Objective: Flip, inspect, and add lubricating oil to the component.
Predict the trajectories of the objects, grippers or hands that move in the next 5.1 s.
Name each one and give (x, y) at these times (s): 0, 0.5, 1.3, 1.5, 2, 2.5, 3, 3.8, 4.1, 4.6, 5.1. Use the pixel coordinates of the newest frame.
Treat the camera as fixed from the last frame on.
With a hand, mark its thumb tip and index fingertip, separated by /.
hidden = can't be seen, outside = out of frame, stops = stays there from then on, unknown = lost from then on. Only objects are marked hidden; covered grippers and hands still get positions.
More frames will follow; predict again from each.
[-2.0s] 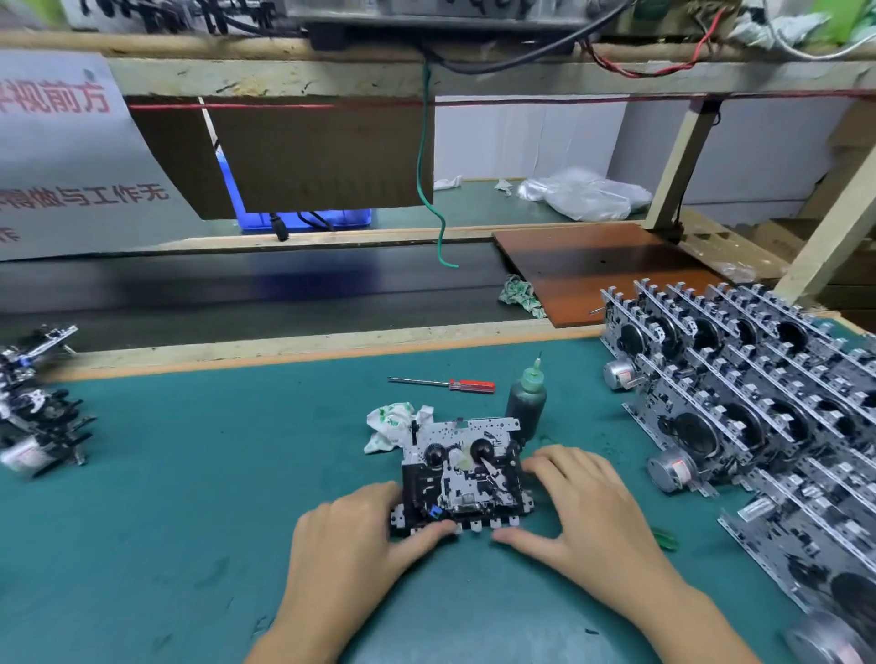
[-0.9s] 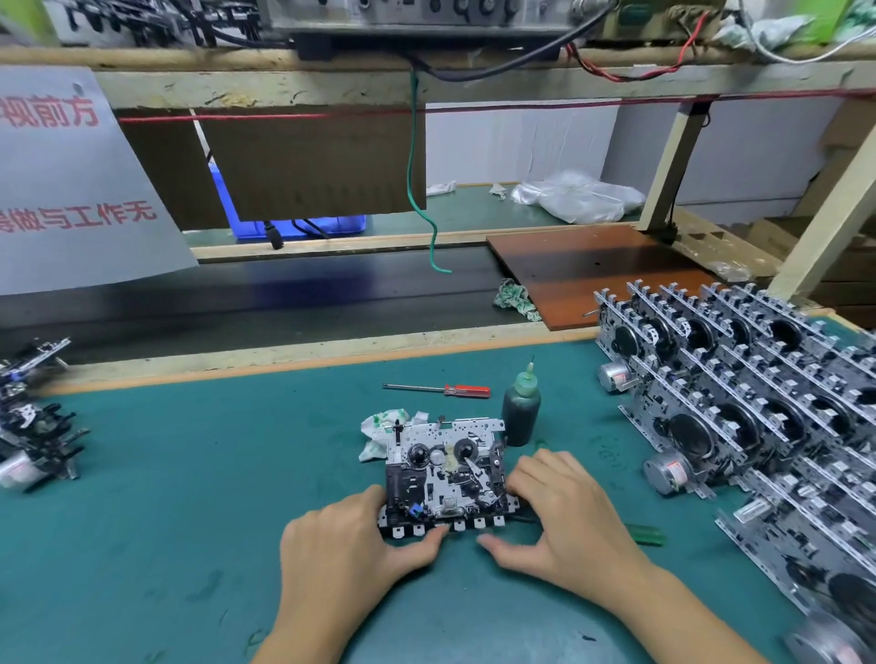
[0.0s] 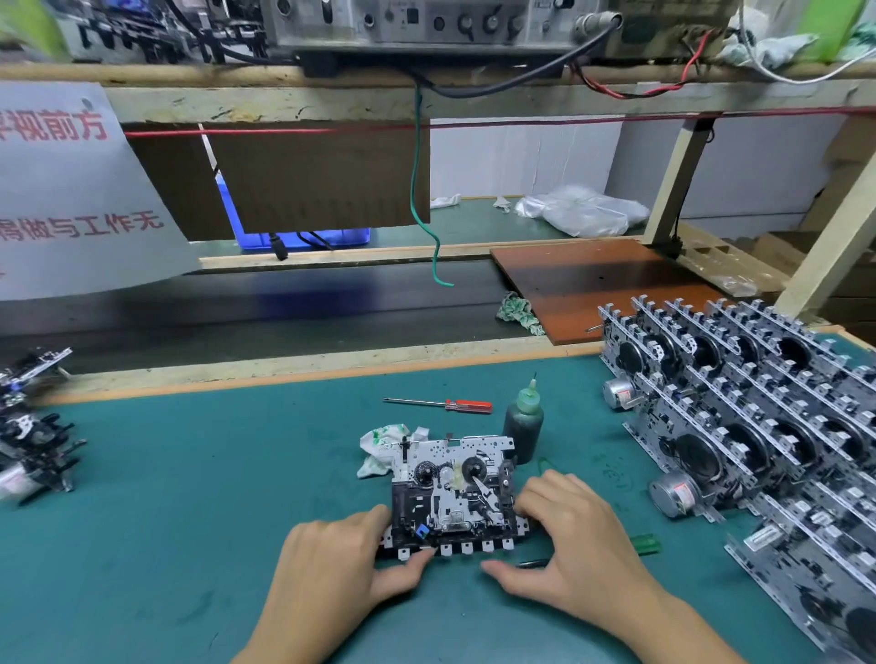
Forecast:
metal cassette tape mechanism: (453, 496) (453, 495) (448, 494) (450, 499) (454, 496) (455, 499) (456, 502) (439, 487) stops
dark oil bottle with green nozzle: (523, 426) (523, 426) (523, 426) (523, 426) (523, 426) (523, 426) (523, 426) (523, 416) (554, 443) (550, 479) (550, 478)
left hand: (424, 552)/(368, 562) (449, 557)/(379, 568) (446, 603)/(374, 550) (453, 610)/(379, 561) (432, 566)/(367, 570) (450, 560)/(375, 572) (459, 585)/(393, 573) (449, 548)/(402, 553) (449, 541)/(366, 554) (451, 542)/(364, 544) (442, 541)/(369, 552)
right hand: (479, 556)/(527, 531) (478, 563)/(528, 535) (475, 544)/(521, 529) (476, 553)/(525, 531) (483, 544)/(530, 527) (483, 557)/(527, 532) (480, 552)/(530, 531) (495, 427)/(509, 406) (527, 453)/(536, 422) (523, 464)/(533, 463) (518, 460)/(531, 466)

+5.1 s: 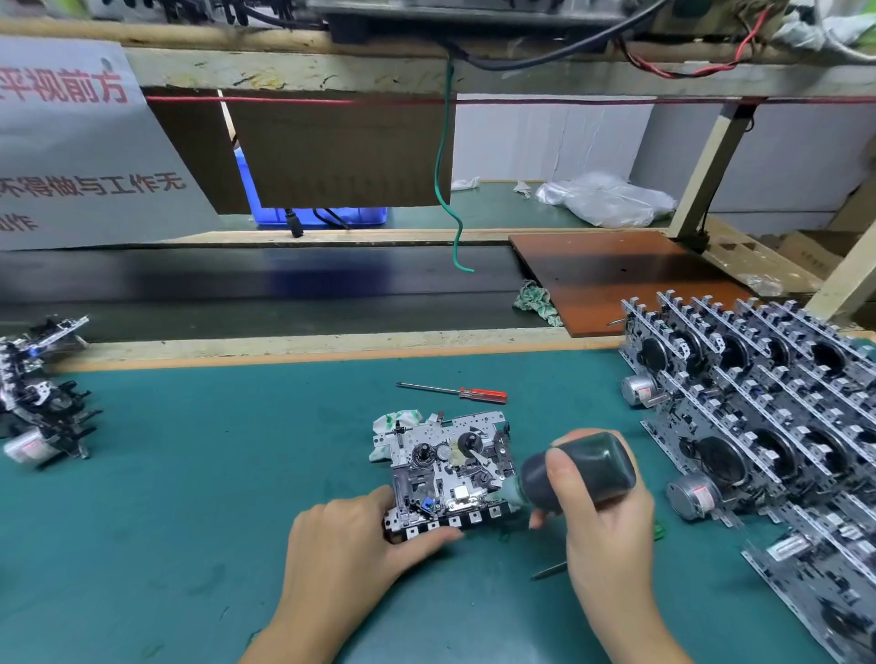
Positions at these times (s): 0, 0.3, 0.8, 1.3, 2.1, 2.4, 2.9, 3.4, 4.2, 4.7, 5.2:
metal cassette tape mechanism: (450, 474) (450, 474) (451, 473) (450, 473) (379, 454) (378, 475) (431, 506) (436, 499) stops
dark oil bottle with green nozzle: (571, 475) (567, 477) (597, 444) (577, 437) (560, 446) stops
left hand: (455, 530)/(381, 537) (456, 531)/(382, 527) (454, 528)/(378, 540) (451, 528)/(376, 557) (380, 481)/(270, 509) (381, 529)/(280, 535) (389, 455)/(328, 551) (450, 475)/(477, 444) (449, 477)/(478, 458) (459, 479)/(479, 463) (448, 477)/(475, 459)
right hand: (539, 454)/(551, 461) (544, 457)/(549, 459) (581, 436)/(598, 419) (544, 449)/(573, 425) (540, 443)/(584, 409) (442, 529)/(460, 504) (497, 510)/(530, 519) (450, 514)/(456, 469) (450, 509)/(445, 469) (450, 511)/(445, 471) (473, 532)/(492, 501)

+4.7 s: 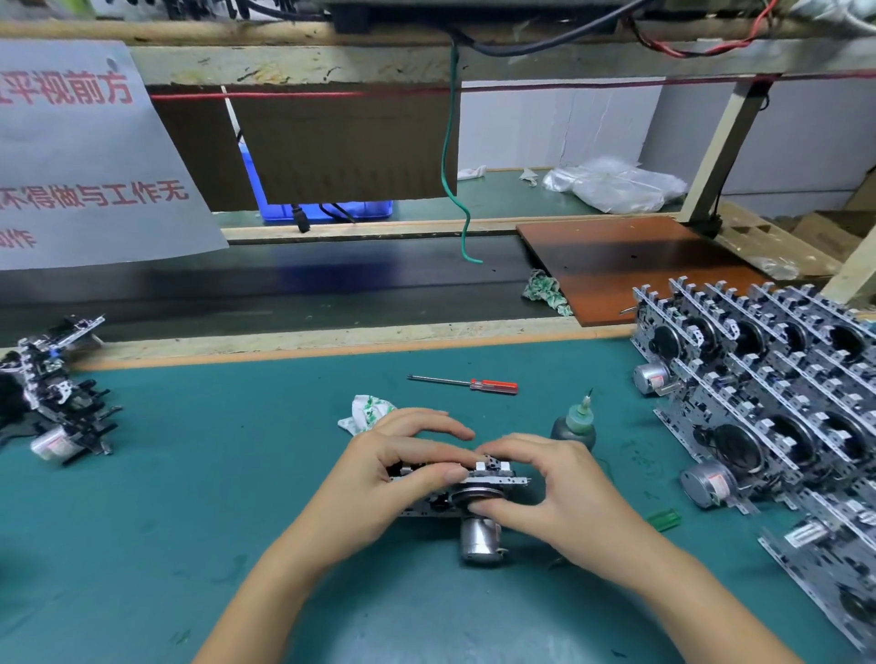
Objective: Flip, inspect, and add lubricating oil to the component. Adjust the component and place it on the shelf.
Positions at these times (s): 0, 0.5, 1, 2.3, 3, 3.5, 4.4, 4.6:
left hand: (472, 470)/(493, 454) (461, 469)/(488, 451) (461, 468)/(483, 452) (471, 459)/(480, 453) (467, 482)/(478, 467) (472, 461)/(487, 452) stops
right hand: (464, 501)/(458, 463) (487, 521)/(505, 491) (474, 515)/(479, 457) (501, 493)/(508, 479) (479, 514)/(502, 463) (477, 499)/(478, 454) stops

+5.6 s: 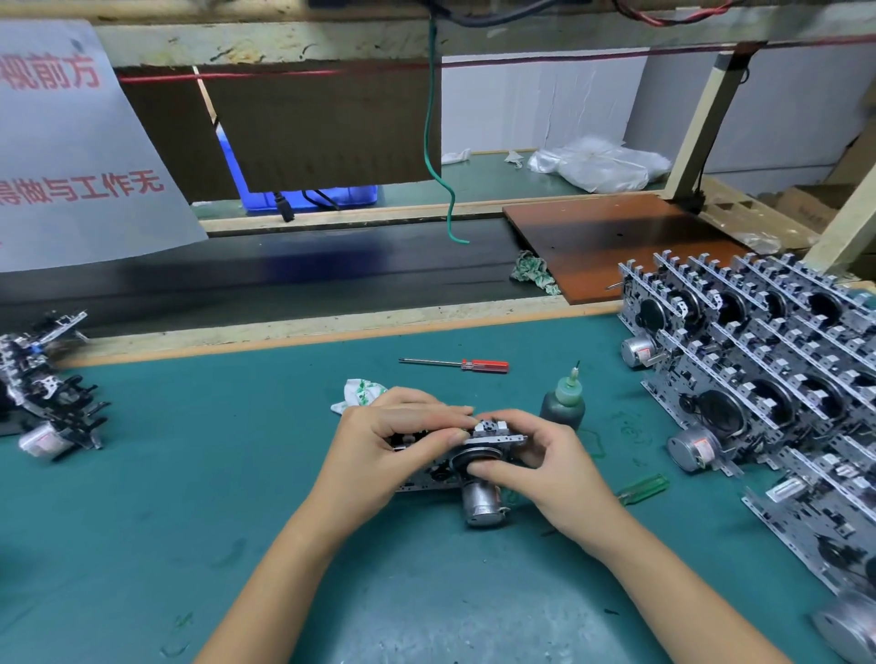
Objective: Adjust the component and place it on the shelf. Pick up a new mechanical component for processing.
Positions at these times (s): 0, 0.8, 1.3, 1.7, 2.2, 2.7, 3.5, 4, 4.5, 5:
metal cassette tape mechanism: (454, 459) (457, 461) (458, 460) (458, 458) (454, 435) (468, 476) stops
green-handled screwdriver: (621, 497) (621, 497) (621, 497) (621, 497) (621, 497) (621, 497) (569, 482) (561, 502) (554, 503) (553, 511)
left hand: (461, 433)/(481, 418) (477, 431)/(490, 417) (478, 431)/(489, 412) (483, 430)/(493, 415) (467, 461)/(462, 463) (511, 531)/(470, 419) (491, 535)/(464, 413) (491, 531)/(465, 415) stops
right hand: (465, 468)/(463, 433) (468, 475)/(464, 448) (467, 475)/(464, 449) (465, 470)/(464, 440) (497, 457)/(475, 426) (638, 559)/(606, 505) (545, 459)/(566, 508) (530, 486)/(572, 541) stops

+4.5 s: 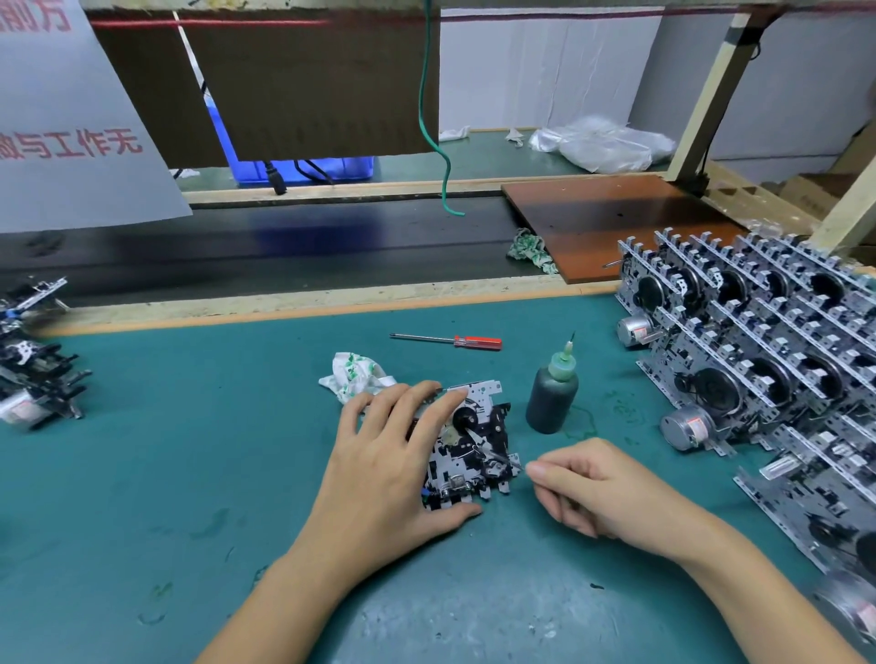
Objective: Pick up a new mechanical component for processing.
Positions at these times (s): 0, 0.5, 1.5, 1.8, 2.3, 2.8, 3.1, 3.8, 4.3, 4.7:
green-handled screwdriver: (542, 474) (541, 481) (505, 470) (499, 474) (511, 469) (519, 462) (517, 466) (523, 463) (517, 479) (519, 477)
left hand: (481, 506)/(456, 386) (483, 504)/(455, 391) (479, 484)/(430, 400) stops
right hand: (520, 461)/(556, 516) (521, 462)/(555, 518) (508, 474)/(486, 398) (491, 472)/(468, 413) (503, 472)/(473, 439) (506, 469)/(479, 433) (501, 477)/(479, 439) (507, 474)/(484, 434) (505, 481)/(482, 440) (504, 482)/(480, 442)

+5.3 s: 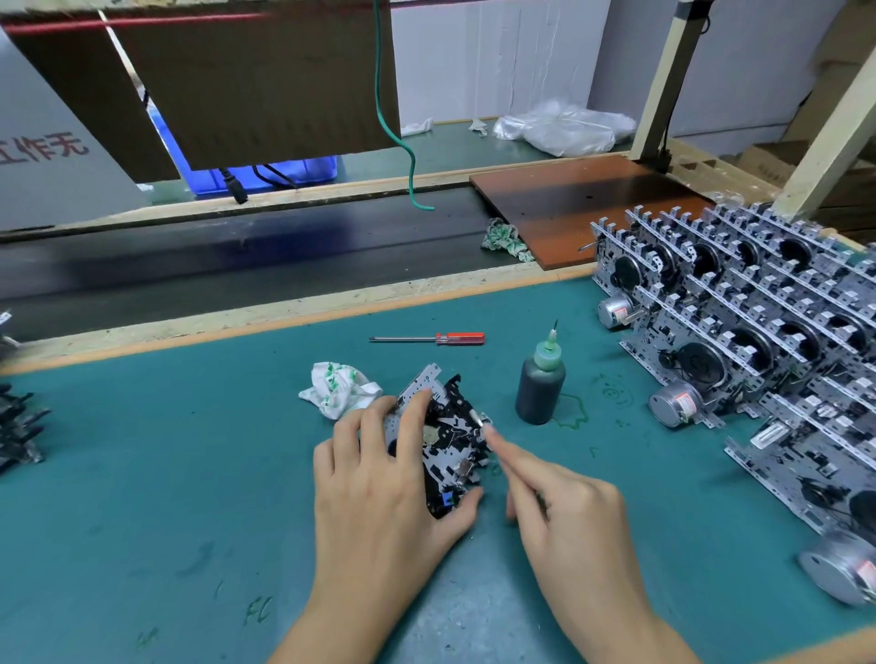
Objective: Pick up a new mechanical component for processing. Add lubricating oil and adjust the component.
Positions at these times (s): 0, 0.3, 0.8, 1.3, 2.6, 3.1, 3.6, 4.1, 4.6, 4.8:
metal cassette tape mechanism: (433, 442) (433, 442) (433, 443) (434, 442) (431, 443) (431, 442) (429, 440) (414, 422) (420, 443) (427, 434)
green-handled screwdriver: (517, 471) (516, 476) (509, 483) (557, 452) (632, 469) stops
left hand: (472, 480)/(416, 399) (470, 490)/(416, 402) (471, 481)/(416, 400) (473, 490)/(418, 403) (475, 478)/(420, 404) (477, 479)/(422, 404) (474, 480)/(417, 399) (447, 473)/(387, 362) (412, 492)/(396, 366) (387, 421)/(399, 423)
right hand: (498, 477)/(470, 438) (500, 471)/(472, 434) (500, 486)/(467, 443) (536, 452)/(513, 406) (458, 465)/(467, 452) (453, 421)/(456, 416) (456, 431)/(459, 427) (474, 425)/(458, 385) (463, 449)/(502, 434) (478, 417)/(529, 444)

